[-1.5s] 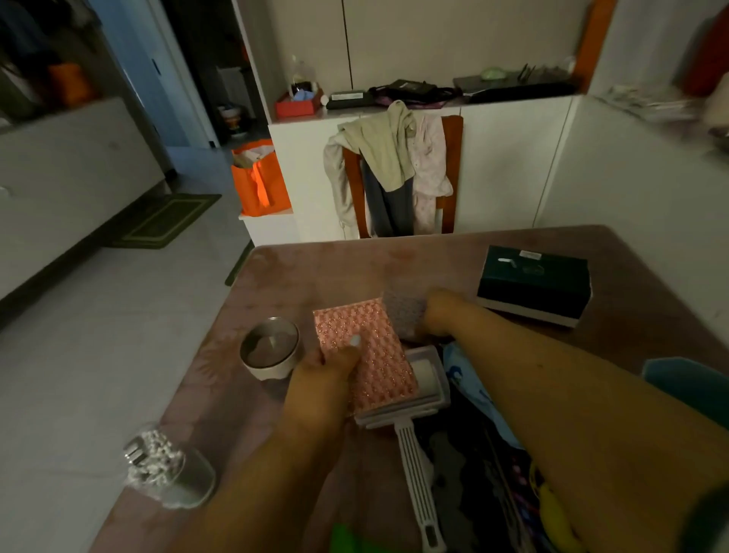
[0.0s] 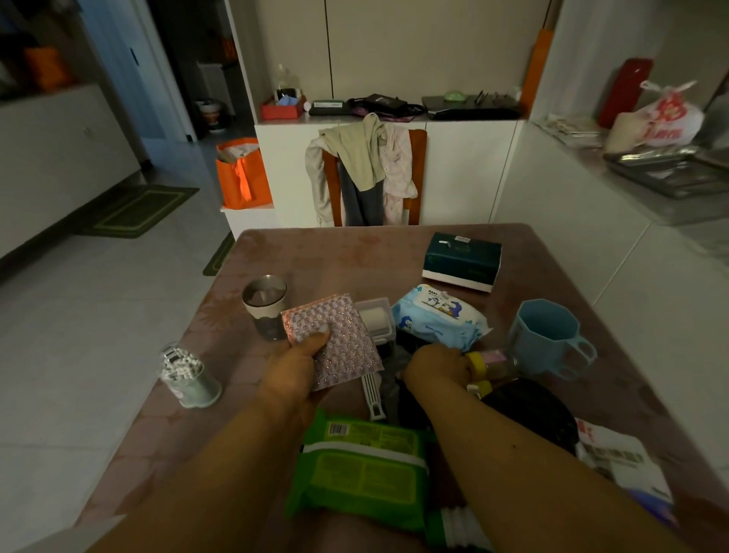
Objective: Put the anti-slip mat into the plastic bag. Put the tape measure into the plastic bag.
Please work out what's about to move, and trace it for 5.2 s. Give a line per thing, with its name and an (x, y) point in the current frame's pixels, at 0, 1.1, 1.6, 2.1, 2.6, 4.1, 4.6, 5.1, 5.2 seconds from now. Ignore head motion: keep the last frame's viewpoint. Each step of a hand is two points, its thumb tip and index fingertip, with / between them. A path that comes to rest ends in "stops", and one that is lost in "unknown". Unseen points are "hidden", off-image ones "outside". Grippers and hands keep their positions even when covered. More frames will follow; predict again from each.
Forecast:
black anti-slip mat in packaging: (408, 393) (504, 397) (504, 466) outside outside hidden outside outside outside
white Dove plastic bag: hidden outside outside outside outside outside outside (113, 544) (113, 544)
left hand: (330, 329)/(332, 330) (481, 328)/(492, 333) (478, 417)/(465, 401) (451, 486)/(432, 461) outside outside outside outside outside
right hand: (404, 375)/(433, 363) (506, 338)/(495, 334) (686, 401)/(699, 437) (574, 395)/(566, 411) outside/(345, 533) (54, 447)/outside (52, 400)/outside (240, 378)/(114, 423) (307, 357)/(224, 414)

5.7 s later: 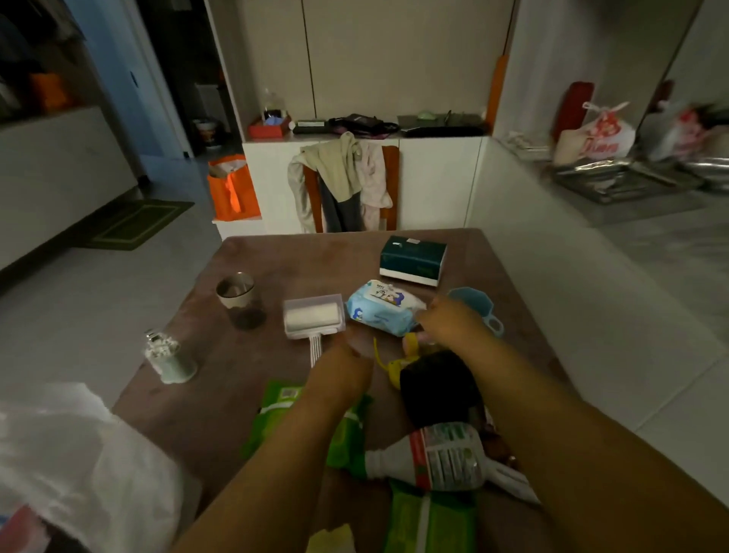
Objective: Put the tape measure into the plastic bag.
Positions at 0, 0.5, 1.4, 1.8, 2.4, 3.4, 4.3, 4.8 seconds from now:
white Dove plastic bag: (80, 479) (80, 479) (80, 479) (80, 479) (80, 479) (80, 479) outside outside
yellow tape measure: (400, 371) (403, 368) (360, 351) (352, 353) (347, 381) outside outside outside
small jar with yellow lid and pink label: (418, 343) (415, 340) hidden hidden (352, 334) outside outside outside
left hand: (363, 361)/(367, 373) (382, 354)/(374, 355) (366, 327)/(365, 331) (348, 329)/(358, 331) (350, 328)/(372, 340) (104, 526)/(184, 529) outside outside
right hand: (410, 319)/(424, 315) (405, 328)/(415, 344) (400, 352)/(417, 334) (394, 348)/(411, 332) (348, 314)/(350, 344) (257, 399)/(208, 457) outside outside

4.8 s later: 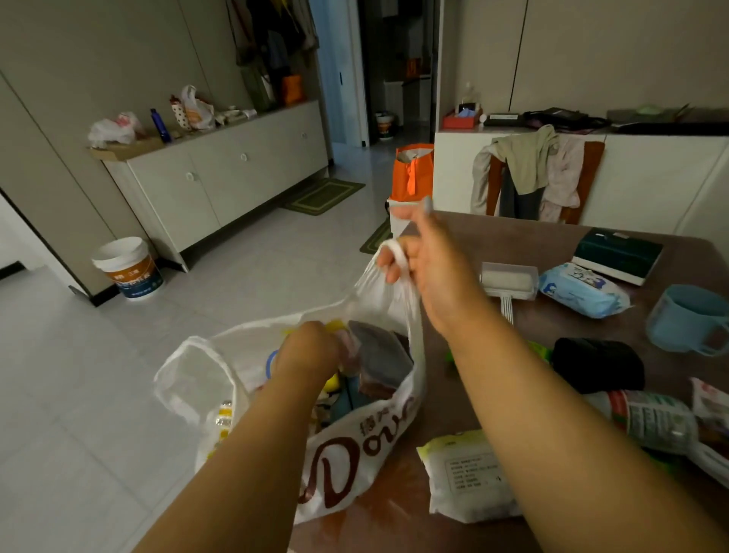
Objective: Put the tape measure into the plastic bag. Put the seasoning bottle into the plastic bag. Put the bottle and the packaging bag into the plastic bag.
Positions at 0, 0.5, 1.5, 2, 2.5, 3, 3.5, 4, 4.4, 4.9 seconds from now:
white Dove plastic bag: (319, 399) (324, 406) (373, 385) (373, 385) (373, 385) (373, 385) (336, 421) (344, 411) (363, 407) (357, 334)
yellow tape measure: (330, 380) (301, 382) stops
clear and pale green cotton swab bottle: (392, 282) (392, 282) (392, 282) (393, 284) (402, 280) (375, 189) (311, 363) stops
left hand: (338, 348)/(324, 345) (319, 316)/(314, 319) (398, 244)/(379, 237) (407, 253)/(386, 267) (402, 241)/(406, 266) (379, 147)/(392, 185) (358, 333)/(339, 350) (340, 314)/(323, 329) (444, 297)/(435, 327) (574, 347)/(551, 356)
right hand: (421, 200)/(384, 211) (421, 220)/(390, 236) (445, 235)/(432, 256) (423, 253)/(414, 272) (396, 250)/(394, 267) (374, 145)/(364, 175) (366, 207)/(365, 236) (423, 200)/(398, 225) (460, 208)/(435, 236) (615, 295)/(595, 316)

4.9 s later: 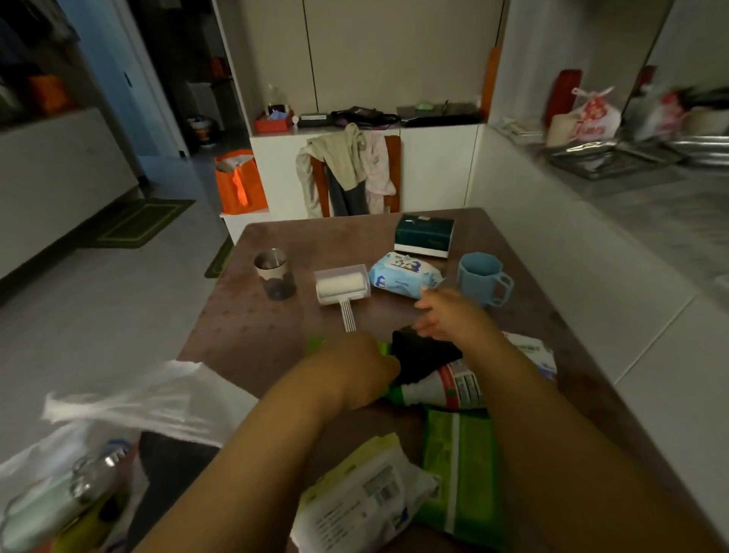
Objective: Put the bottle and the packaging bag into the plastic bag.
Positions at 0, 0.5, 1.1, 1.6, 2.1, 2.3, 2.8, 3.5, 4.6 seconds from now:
white Dove plastic bag: (125, 450) (125, 450) outside outside (140, 408) (182, 381) (196, 385) (218, 371) (218, 371)
white bottle with green cap: (444, 388) (444, 388) (444, 388) (444, 388) (444, 388) (444, 388) (444, 388) (444, 388) (461, 384)
white packet with colourful print: (535, 356) (535, 356) (535, 356) (535, 356) (535, 356) (535, 356) (535, 356) (535, 356) (527, 369)
left hand: (390, 358)/(376, 371) (279, 379)/(270, 406) outside (17, 421)/(54, 477) outside outside/(60, 203) (17, 188)/(64, 232) (421, 310)/(417, 329) (425, 411)/(406, 396)
right hand: (417, 288)/(409, 309) (218, 295)/(218, 304) outside/(32, 501) (103, 252)/(75, 334) (242, 105)/(217, 128) (272, 127)/(248, 158) (238, 165)/(246, 196) (449, 288)/(463, 298) (512, 348)/(525, 353)

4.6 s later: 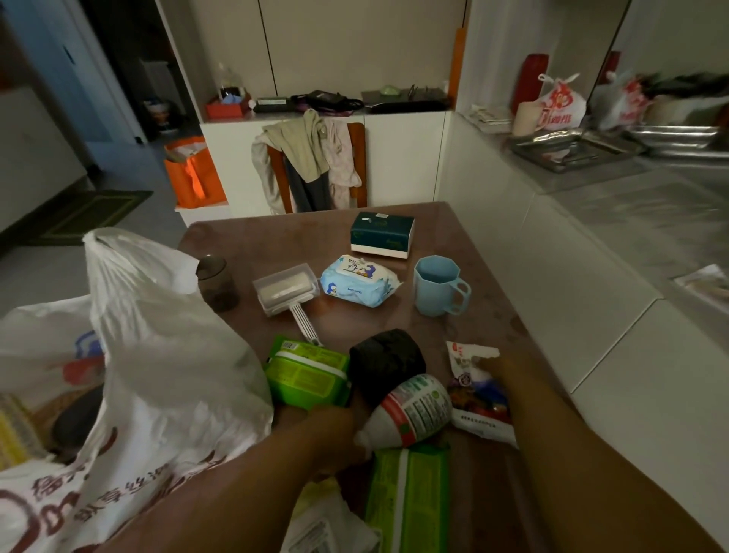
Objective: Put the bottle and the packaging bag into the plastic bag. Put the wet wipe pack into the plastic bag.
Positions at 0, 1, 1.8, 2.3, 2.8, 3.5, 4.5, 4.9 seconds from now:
white Dove plastic bag: (131, 405) (131, 405) (105, 443) (118, 445) (157, 427) (188, 409) (183, 416) (193, 405)
white bottle with green cap: (407, 414) outside (235, 389) stops
white packet with colourful print: (481, 391) (450, 338) outside (142, 375) (154, 346) (163, 370) stops
left hand: (367, 445)/(350, 425) outside (9, 374)/(2, 340) outside outside outside outside outside/(11, 346)
right hand: (467, 363)/(482, 367) (469, 316)/(467, 328) outside (86, 366)/(101, 368) (116, 344)/(105, 347) (191, 280)/(220, 250) (133, 249)/(161, 232) (164, 269)/(226, 263)

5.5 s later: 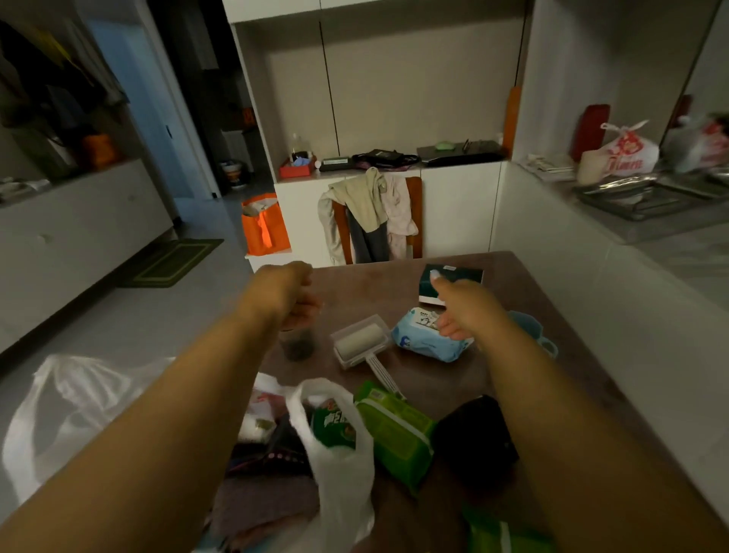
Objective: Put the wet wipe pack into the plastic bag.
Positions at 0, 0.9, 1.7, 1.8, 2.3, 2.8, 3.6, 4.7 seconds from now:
white Dove plastic bag: (239, 462) (239, 462) (239, 462) (239, 462) (239, 462) (239, 462) (239, 462) outside
light blue wet wipe pack: (431, 334) (434, 348) (438, 360) (437, 360) (373, 294) (314, 264) (123, 352) (122, 471)
green wet wipe pack: (395, 433) (395, 433) (395, 433) (395, 433) (395, 433) (388, 432) (123, 394) (185, 476)
left hand: (310, 266)/(318, 283) (381, 305)/(374, 316) (369, 314)/(363, 325) (370, 314)/(364, 325) (365, 281)/(374, 288) (308, 253)/(314, 254) (61, 299)/(126, 346) outside/(29, 384)
right hand: (431, 270)/(437, 302) (424, 341)/(443, 334) (416, 345)/(438, 358) (413, 346)/(444, 350) (403, 339)/(407, 347) (374, 434)/(388, 405) (210, 304)/(156, 315) (189, 428)/(192, 442)

